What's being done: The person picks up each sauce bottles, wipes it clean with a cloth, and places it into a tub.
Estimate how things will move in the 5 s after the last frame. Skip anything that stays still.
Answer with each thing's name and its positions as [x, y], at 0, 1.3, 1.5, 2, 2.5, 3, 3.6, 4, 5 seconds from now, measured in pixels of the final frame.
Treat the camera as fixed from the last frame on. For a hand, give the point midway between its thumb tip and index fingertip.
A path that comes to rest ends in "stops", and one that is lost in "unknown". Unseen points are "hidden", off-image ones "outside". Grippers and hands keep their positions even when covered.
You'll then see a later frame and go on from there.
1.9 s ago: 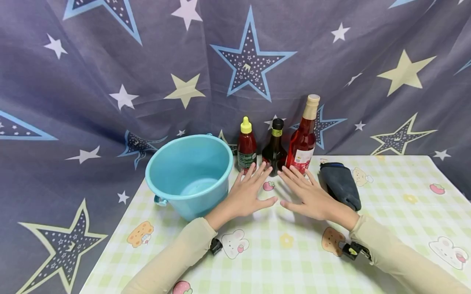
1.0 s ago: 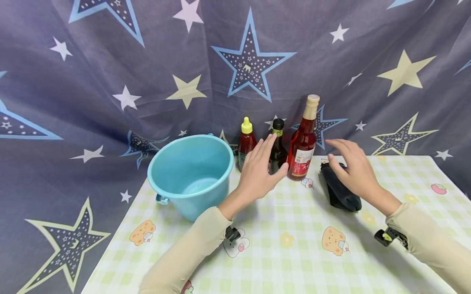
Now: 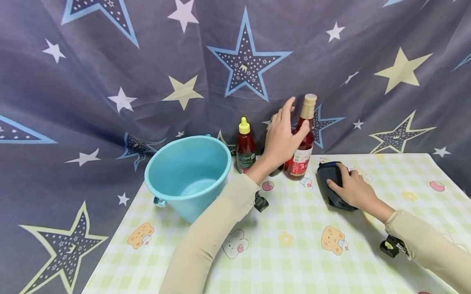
tall red sauce bottle with beige cap: [302, 142] [303, 143] [303, 143] [298, 146] [277, 158] [268, 162] stops
dark gray cloth with blue trim: [336, 185] [331, 182] [331, 182] [331, 183] [329, 182] [324, 180] [322, 178] [320, 178] [313, 178]
left hand: [294, 109] [311, 102] [312, 104] [306, 104] [286, 112] [271, 117] stops
right hand: [325, 171] [318, 171] [319, 170] [319, 170] [317, 169] [312, 167] [313, 168] [308, 173] [300, 175]

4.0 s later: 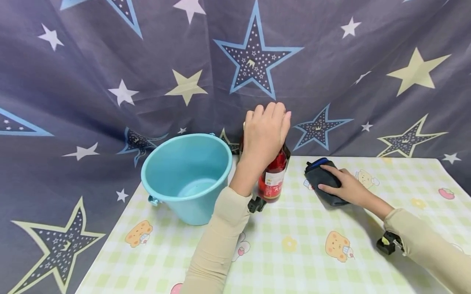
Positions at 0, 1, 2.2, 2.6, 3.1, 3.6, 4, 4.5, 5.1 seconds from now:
dark gray cloth with blue trim: [327, 181] [320, 181] [324, 115] [303, 125] [298, 136] [299, 144] [298, 148] [299, 151] [298, 155]
right hand: [313, 175] [305, 177] [317, 108] [297, 114] [286, 127] [282, 136] [281, 142] [281, 146] [280, 151]

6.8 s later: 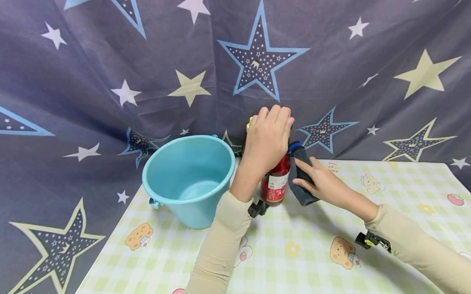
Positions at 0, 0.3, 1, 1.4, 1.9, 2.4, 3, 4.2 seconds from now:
dark gray cloth with blue trim: [302, 174] [301, 181] [302, 188] [302, 196] [304, 198] [305, 196] [320, 181] [318, 126]
right hand: [287, 170] [285, 176] [284, 183] [283, 190] [284, 194] [286, 194] [301, 181] [306, 118]

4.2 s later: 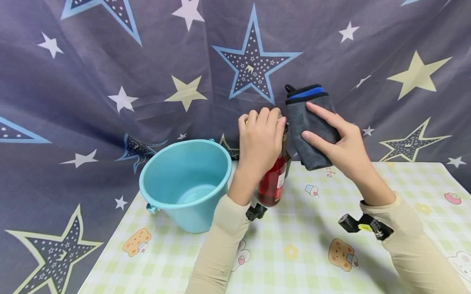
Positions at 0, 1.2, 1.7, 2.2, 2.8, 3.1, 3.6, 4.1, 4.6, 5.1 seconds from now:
dark gray cloth with blue trim: [312, 128] [293, 146] [295, 150] [295, 157] [295, 163] [295, 165] [295, 167] [296, 173] [296, 179] [296, 190]
right hand: [300, 120] [279, 142] [279, 148] [279, 155] [280, 160] [281, 161] [282, 163] [281, 169] [281, 178] [281, 187]

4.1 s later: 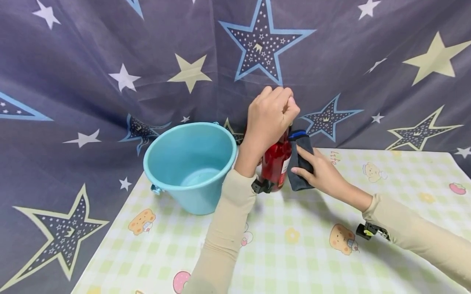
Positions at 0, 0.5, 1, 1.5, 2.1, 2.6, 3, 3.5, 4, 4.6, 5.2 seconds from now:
dark gray cloth with blue trim: [302, 161] [301, 167] [300, 178] [302, 181] [331, 113] [306, 117] [306, 118] [304, 122] [302, 126] [300, 135] [301, 136]
right hand: [286, 157] [286, 165] [285, 175] [287, 177] [314, 110] [294, 113] [289, 119] [288, 123] [286, 124] [283, 132] [283, 134]

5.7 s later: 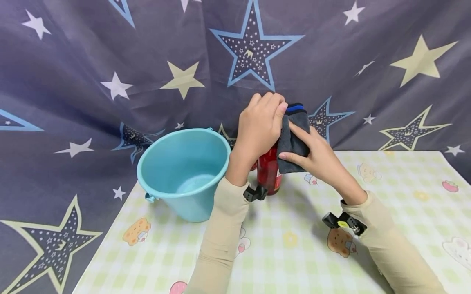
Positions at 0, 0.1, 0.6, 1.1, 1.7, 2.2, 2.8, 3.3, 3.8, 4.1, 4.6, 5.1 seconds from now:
dark gray cloth with blue trim: [294, 139] [294, 139] [293, 141] [293, 140] [294, 143] [294, 146] [294, 149] [295, 152] [296, 154] [296, 156] [296, 157] [296, 164]
right hand: [278, 137] [277, 139] [276, 139] [276, 139] [277, 142] [277, 144] [278, 149] [279, 153] [279, 156] [280, 158] [281, 159] [282, 163]

